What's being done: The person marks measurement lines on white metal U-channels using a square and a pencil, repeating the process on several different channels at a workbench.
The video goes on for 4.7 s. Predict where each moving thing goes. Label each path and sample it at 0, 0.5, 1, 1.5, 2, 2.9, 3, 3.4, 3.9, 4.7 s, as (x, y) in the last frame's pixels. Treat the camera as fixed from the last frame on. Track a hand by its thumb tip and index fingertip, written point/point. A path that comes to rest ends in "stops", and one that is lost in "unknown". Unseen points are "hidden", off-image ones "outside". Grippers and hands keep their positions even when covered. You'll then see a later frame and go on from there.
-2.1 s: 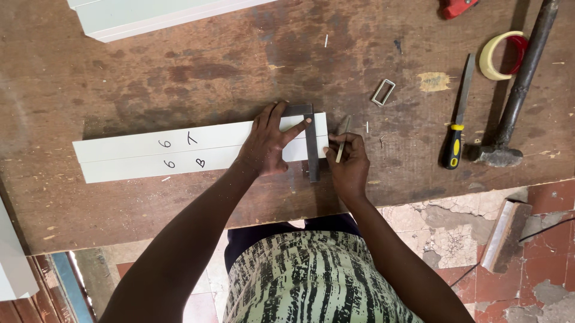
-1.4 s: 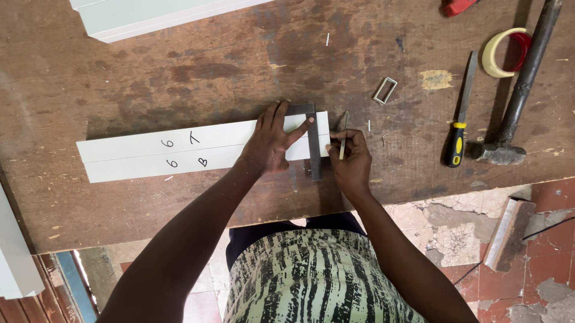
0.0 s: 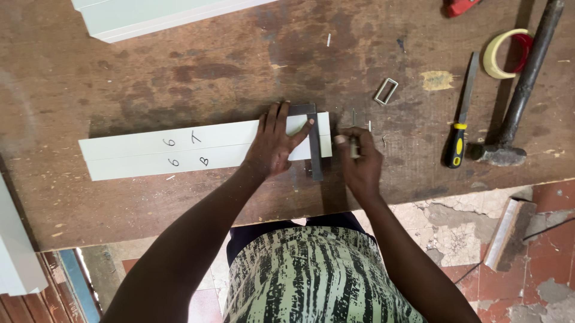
white metal channel marked 6 T: (205, 137) (205, 137) (205, 137) (205, 137) (205, 137) (205, 137) (205, 137) (205, 137) (205, 137) (208, 58)
white metal channel marked 6 B: (209, 158) (209, 158) (209, 158) (209, 158) (209, 158) (209, 158) (209, 158) (209, 158) (209, 158) (239, 71)
dark steel try square: (314, 130) (314, 130) (314, 129) (315, 129) (314, 128) (314, 129) (315, 129) (296, 106) (256, 69) (273, 57)
yellow pencil: (353, 142) (325, 125) (326, 160) (333, 125) (338, 144) (330, 176) (345, 165) (398, 188) (394, 192) (381, 183)
left hand: (292, 165)/(313, 120) (289, 159)/(311, 121) (292, 157)/(313, 117) (291, 161)/(312, 120) (291, 156)/(314, 119) (291, 160)/(314, 119) (292, 163)/(312, 120) (277, 103)/(271, 77) (240, 106)/(225, 83) (244, 106)/(170, 54)
right hand: (342, 140)/(345, 131) (329, 139)/(329, 123) (330, 169)/(330, 156) (338, 145)/(337, 128) (343, 162)/(341, 148) (339, 187)/(334, 172) (350, 184)/(346, 168) (388, 188)/(387, 175) (402, 191)/(396, 180) (354, 200)/(357, 182)

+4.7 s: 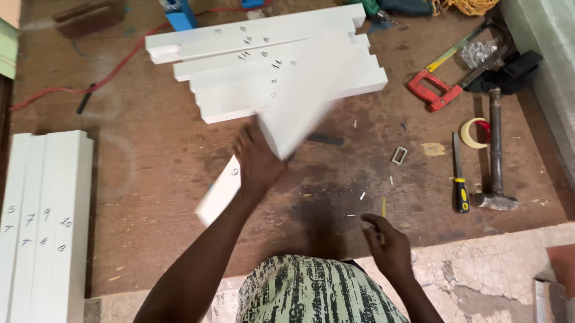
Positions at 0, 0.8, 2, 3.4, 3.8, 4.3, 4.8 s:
white metal channel marked 6 T: (267, 126) (263, 213) (245, 217) stops
white metal channel marked 6 B: (283, 135) (262, 196) (244, 198) stops
yellow pencil: (384, 212) (331, 174) (396, 172) (371, 184) stops
small white rectangular metal offcut: (399, 155) (399, 155) (375, 175) (347, 171) (347, 172) (344, 174) (340, 178)
left hand: (286, 155)/(248, 120) (255, 222)/(254, 226) (297, 201)/(316, 177) (308, 212)/(342, 185) stops
right hand: (365, 225)/(366, 214) (338, 225)/(326, 182) (371, 189)/(380, 170) (354, 191)/(357, 177) stops

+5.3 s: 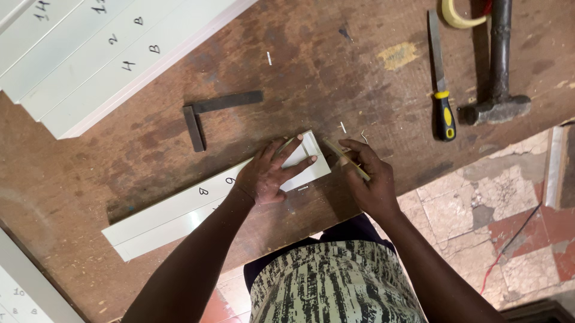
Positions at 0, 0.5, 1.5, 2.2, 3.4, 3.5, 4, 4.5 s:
dark steel try square: (212, 105) (212, 105) (212, 105) (212, 105) (212, 105) (212, 105) (212, 105) (199, 100)
yellow pencil: (350, 162) (331, 159) (325, 124) (351, 180) (326, 174) (311, 171) (291, 147) (280, 140)
small white rectangular metal offcut: (311, 144) (319, 143) (320, 125) (352, 52) stops
left hand: (285, 199)/(315, 157) (285, 201)/(312, 160) (293, 202)/(315, 167) (258, 225)/(251, 194) (247, 224)/(242, 204) (246, 224)/(244, 202) (211, 148)/(179, 130) (185, 112)/(175, 112)
right hand: (346, 160)/(342, 147) (323, 161)/(322, 149) (314, 146)/(309, 129) (337, 195)/(339, 177) (322, 221)/(311, 172) (321, 223)/(297, 172) (319, 197)/(287, 158) (309, 193)/(278, 153)

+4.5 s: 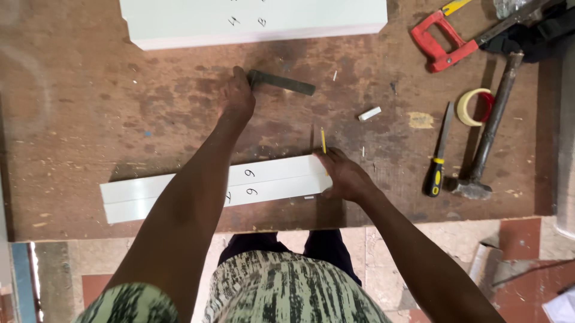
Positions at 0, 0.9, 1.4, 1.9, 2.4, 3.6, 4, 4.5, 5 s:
dark steel try square: (271, 81) (309, 144) (308, 141) (310, 138) (311, 138) (311, 135) stops
yellow pencil: (323, 143) (324, 116) (354, 149) (343, 149) (341, 150) (327, 161) (329, 172) (327, 145) (329, 161)
left hand: (248, 85)/(240, 80) (298, 171)/(299, 129) (293, 175)/(307, 132) (292, 173)/(309, 130) (292, 174)/(310, 130) (295, 172)/(310, 128) stops
right hand: (326, 196)/(316, 153) (318, 170)/(315, 122) (337, 159)/(341, 143) (327, 160)/(329, 144) (325, 163)/(328, 146) (334, 167)/(330, 158) (334, 171)/(330, 163) (329, 153)/(329, 141) (332, 163)/(328, 154)

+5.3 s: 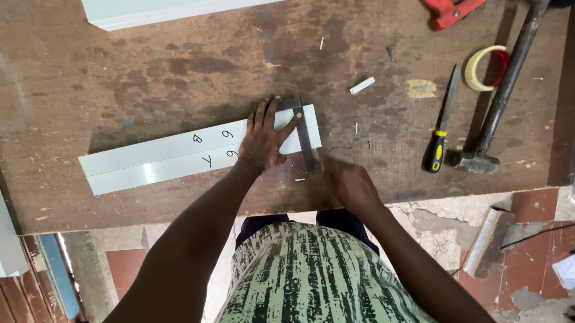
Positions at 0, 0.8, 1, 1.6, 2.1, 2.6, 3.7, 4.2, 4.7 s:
white metal channel marked 6 T: (206, 160) (206, 160) (206, 160) (206, 160) (240, 168) (221, 150) (70, 211) (31, 218) outside
dark steel try square: (301, 125) (332, 173) (349, 192) (401, 173) stops
yellow pencil: (318, 156) (361, 173) (363, 175) (370, 180) (352, 149) (358, 141) hidden hidden hidden
left hand: (285, 158)/(300, 115) (331, 186)/(311, 156) (333, 195)/(323, 175) (173, 214)/(163, 202) (121, 218)/(101, 207) (140, 206)/(106, 172) (57, 242)/(30, 228) (39, 245)/outside (146, 230)/(109, 210)
right hand: (326, 168)/(321, 158) (349, 201)/(356, 175) (353, 201)/(356, 181) (356, 176)/(363, 160) (339, 149)/(346, 139) (340, 144)/(352, 136) (313, 177)/(318, 167) (308, 171)/(314, 163) (307, 163)/(310, 155)

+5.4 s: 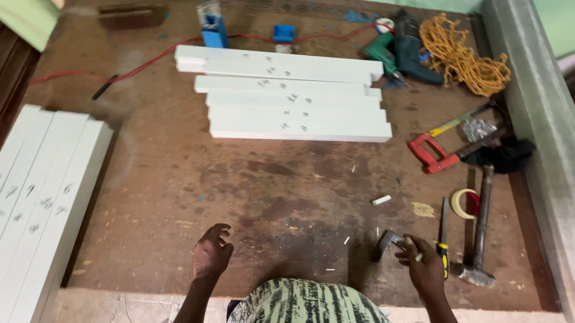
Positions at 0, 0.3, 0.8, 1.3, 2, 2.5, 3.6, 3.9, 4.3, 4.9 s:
yellow pencil: (414, 249) (417, 192) (407, 151) (383, 227) (391, 226) (377, 231) (377, 233) (378, 231) (409, 210) (420, 208)
small white rectangular metal offcut: (382, 200) (382, 200) (382, 200) (382, 200) (382, 200) (382, 200) (382, 200) (382, 200) (397, 204) (403, 198)
white metal channel marked 4 B: (301, 128) (301, 128) (315, 135) (280, 219) (280, 213) (284, 215) (287, 210) stops
white metal channel marked 4 T: hidden hidden (318, 135) (304, 178) (284, 237) (288, 230) (289, 225) stops
left hand: (226, 244)/(227, 227) (222, 194)/(221, 180) (233, 142)/(217, 127) (186, 230)/(174, 218) (233, 226)/(212, 193) (264, 235)/(275, 205) (265, 233)/(273, 206) (267, 237)/(271, 207) (260, 234)/(270, 202) (296, 263)/(302, 238)
right hand: (409, 241)/(405, 236) (413, 191)/(410, 186) (398, 145)/(401, 140) (372, 221)/(378, 212) (388, 221)/(386, 211) (364, 230)/(372, 218) (363, 229)/(364, 222) (365, 228)/(369, 219) (389, 210)/(404, 200) (407, 211)/(403, 190)

